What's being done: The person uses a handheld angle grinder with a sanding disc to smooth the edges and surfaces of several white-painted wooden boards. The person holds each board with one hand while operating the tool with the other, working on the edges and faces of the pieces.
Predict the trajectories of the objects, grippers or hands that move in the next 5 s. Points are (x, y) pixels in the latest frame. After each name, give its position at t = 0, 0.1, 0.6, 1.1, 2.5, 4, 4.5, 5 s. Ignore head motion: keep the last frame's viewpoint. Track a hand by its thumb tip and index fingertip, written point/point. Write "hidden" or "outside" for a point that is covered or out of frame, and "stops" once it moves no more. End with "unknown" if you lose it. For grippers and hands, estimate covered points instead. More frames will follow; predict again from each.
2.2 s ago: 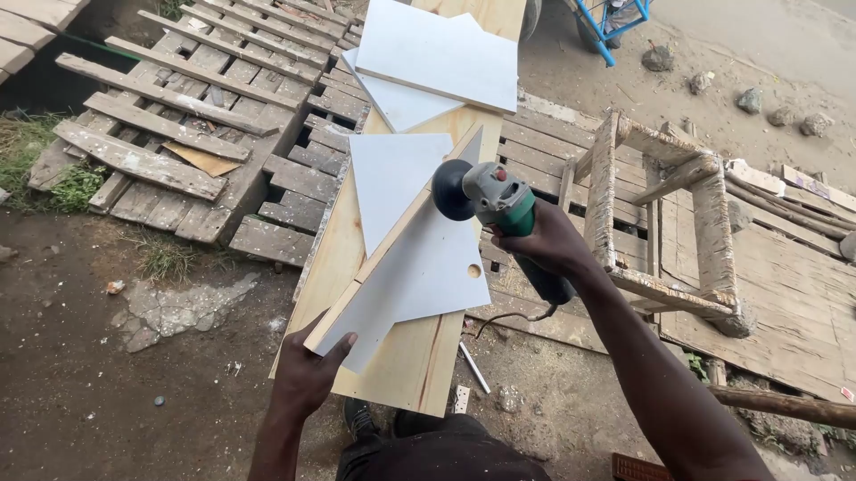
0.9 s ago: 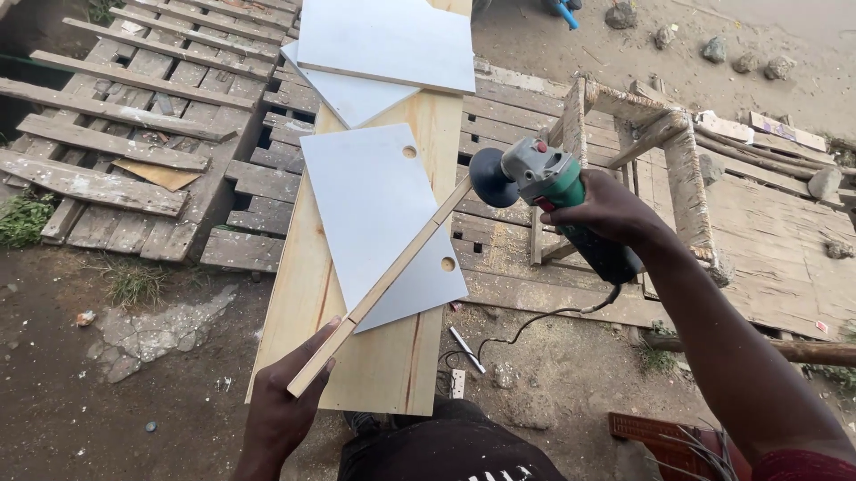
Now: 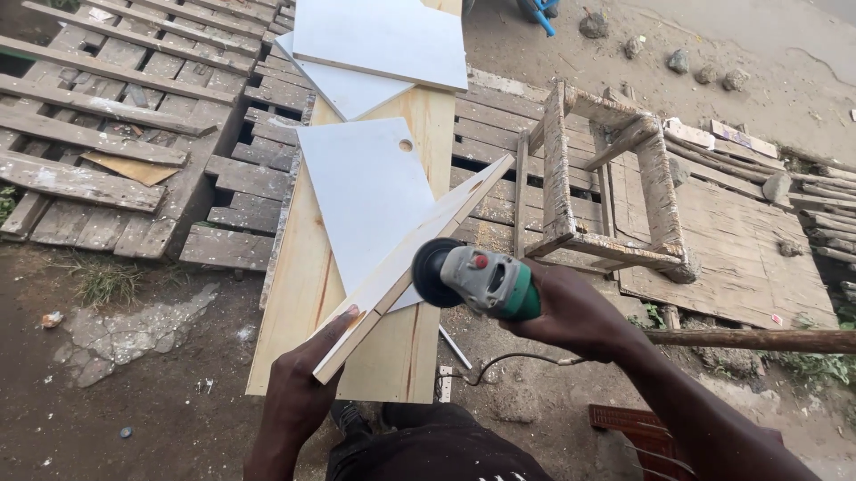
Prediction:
green angle grinder: (511, 290) (534, 256) (617, 210) (588, 244) (596, 248) (563, 312) (552, 289) (538, 271)
white board with two round holes and yellowish stains: (417, 254) (417, 255) (406, 275) (401, 268) (406, 261) (413, 188) stops
left hand: (352, 359)/(354, 310) (353, 358)/(355, 310) (348, 364)/(343, 313) (347, 354)/(337, 313) (333, 355)/(331, 302) (445, 172)/(417, 163) (439, 210)/(415, 184) (442, 204)/(415, 178)
right hand: (504, 324)/(500, 294) (523, 292)/(524, 258) (590, 228)/(595, 215) (568, 266)/(573, 253) (570, 257)/(575, 254) (550, 306)/(548, 303) (549, 281)/(534, 276) (534, 263)/(519, 257)

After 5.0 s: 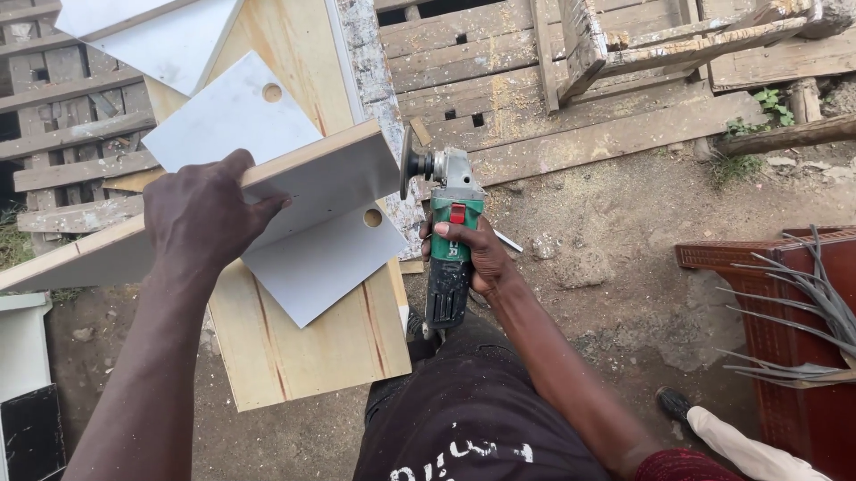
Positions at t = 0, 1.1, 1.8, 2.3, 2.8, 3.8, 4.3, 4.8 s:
green angle grinder: (453, 231) (452, 227) (450, 236) (466, 226) (476, 204) (476, 215) (472, 225) (479, 222)
white board with two round holes and yellowish stains: (241, 207) (240, 206) (254, 214) (253, 219) (251, 216) (253, 219) (263, 222) (257, 246)
left hand: (292, 196)/(241, 179) (292, 196)/(240, 181) (296, 204)/(238, 194) (300, 212)/(241, 213) (285, 207)/(255, 197) (290, 210)/(258, 205) (294, 213)/(258, 211) (308, 242)/(270, 240)
right hand: (436, 231)/(429, 215) (432, 224)/(431, 216) (435, 232)/(438, 228) (452, 224)/(446, 219) (459, 207)/(452, 203) (458, 216)/(455, 215) (452, 221)/(454, 222) (459, 217)/(459, 218)

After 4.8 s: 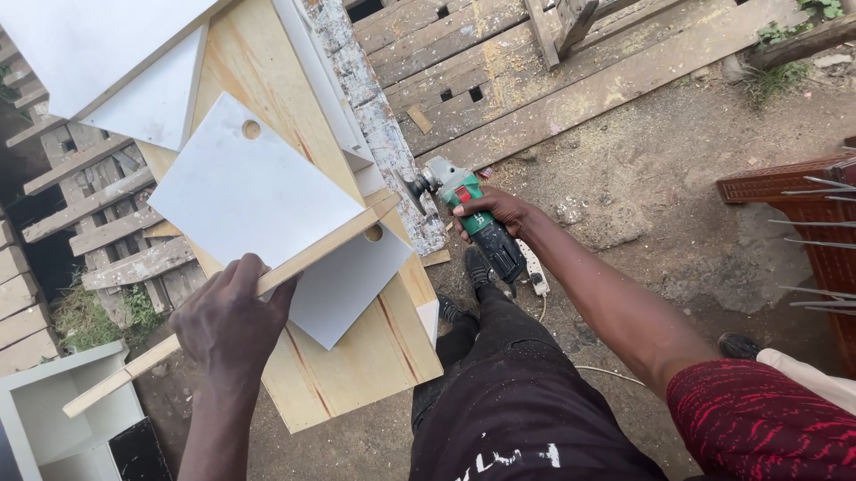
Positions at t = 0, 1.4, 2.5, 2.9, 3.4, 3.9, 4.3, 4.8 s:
green angle grinder: (476, 214) (481, 236) (477, 232) (470, 229) (467, 224) (460, 220) (464, 223) (430, 221)
white board with two round holes and yellowish stains: (251, 291) (244, 301) (246, 294) (246, 297) (246, 299) (243, 295) (248, 264) (249, 264)
left hand: (300, 276)/(262, 283) (302, 275)/(273, 281) (300, 273)/(266, 279) (299, 275)/(263, 284) (297, 275)/(264, 288) (300, 269)/(249, 295) (270, 252)/(236, 249) (257, 239)/(215, 226)
right hand: (454, 214)/(455, 213) (467, 256)/(461, 239) (454, 241)/(455, 234) (452, 237)/(455, 233) (448, 228)/(451, 226) (443, 224)/(447, 215) (448, 228)/(450, 223) (410, 217)/(410, 215)

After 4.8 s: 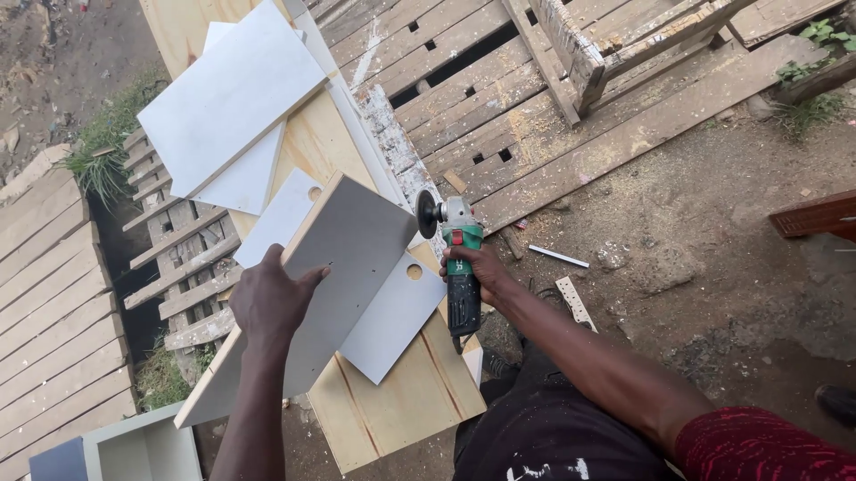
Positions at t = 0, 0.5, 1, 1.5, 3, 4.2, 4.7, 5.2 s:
green angle grinder: (463, 257) (422, 250) (402, 240) (471, 264) (494, 252) (517, 241) (533, 241) (517, 233)
white board with two round holes and yellowish stains: (310, 294) (300, 292) (298, 301) (310, 295) (316, 291) (336, 339) (329, 342) (314, 339)
left hand: (318, 272)/(286, 263) (316, 265)/(280, 253) (317, 267)/(280, 257) (320, 269)/(287, 265) (329, 279)/(301, 271) (366, 330)/(360, 342) (357, 331)/(363, 345) (353, 316)/(348, 323)
right hand: (444, 254)/(445, 253) (399, 252)/(405, 246) (370, 246)/(378, 233) (452, 260)/(454, 262) (475, 251)/(476, 252) (513, 262)/(506, 254) (537, 280)/(528, 266) (505, 242)/(507, 241)

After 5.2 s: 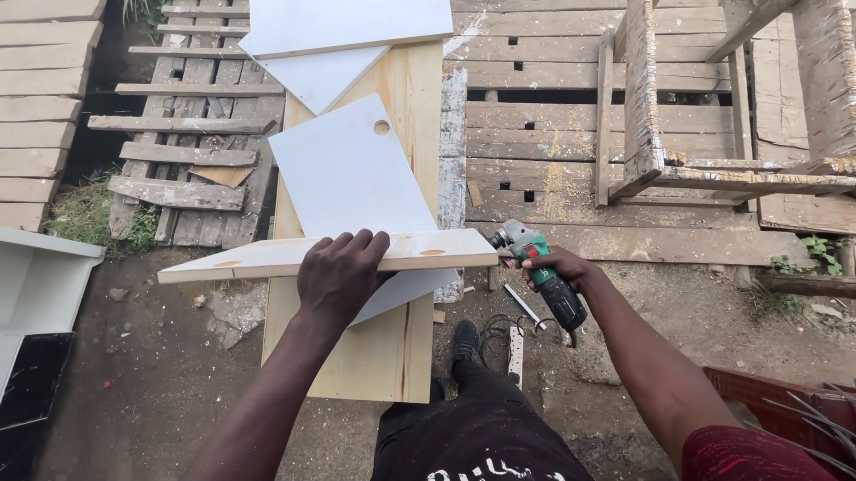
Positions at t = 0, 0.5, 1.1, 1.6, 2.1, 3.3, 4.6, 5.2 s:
green angle grinder: (538, 266) (590, 354) (587, 353) (575, 352) (567, 356) (566, 221) (594, 193) (582, 242)
white board with two round holes and yellowish stains: (334, 255) (332, 233) (276, 210) (154, 248) (184, 241) (273, 198) (273, 224) (327, 251)
left hand: (381, 255)/(375, 258) (208, 248)/(196, 230) (189, 216)/(193, 238) (158, 207)/(94, 208) (137, 242)/(126, 165) (250, 162)/(255, 139) (268, 182)/(249, 179) (368, 212)/(345, 196)
right hand: (523, 267)/(523, 268) (575, 350)/(568, 347) (574, 344)/(563, 341) (562, 344)/(551, 341) (553, 351)/(544, 345) (519, 241)/(536, 202) (539, 206)/(565, 192) (511, 284)/(537, 241)

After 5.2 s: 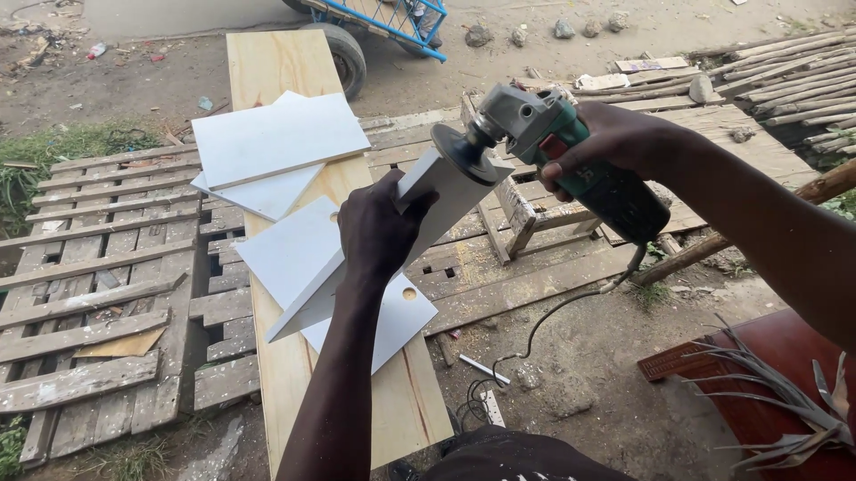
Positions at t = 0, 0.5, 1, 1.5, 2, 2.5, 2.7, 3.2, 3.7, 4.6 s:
green angle grinder: (564, 147) (589, 170) (580, 152) (620, 185) (614, 192) (588, 202) (573, 192) (566, 174) (568, 170) (583, 171)
white board with two round holes and yellowish stains: (401, 238) (397, 245) (414, 252) (415, 255) (401, 247) (391, 250) (387, 249) (387, 238) (381, 241) (386, 236)
left hand: (429, 196)/(410, 193) (434, 209)/(416, 210) (443, 225)/(422, 214) (403, 259)/(385, 260) (385, 250)/(361, 256) (399, 238)/(385, 233) (413, 227)/(396, 224) (429, 199)/(410, 193) (420, 203)/(401, 196) (402, 206)/(384, 209)
right hand: (542, 179)/(537, 171) (567, 188)/(565, 189) (577, 183)/(557, 182) (605, 199)/(602, 200) (593, 204)/(584, 200) (565, 221)/(564, 217) (550, 216)/(549, 209) (541, 209)/(538, 197) (541, 200)/(543, 193) (559, 191)/(564, 192)

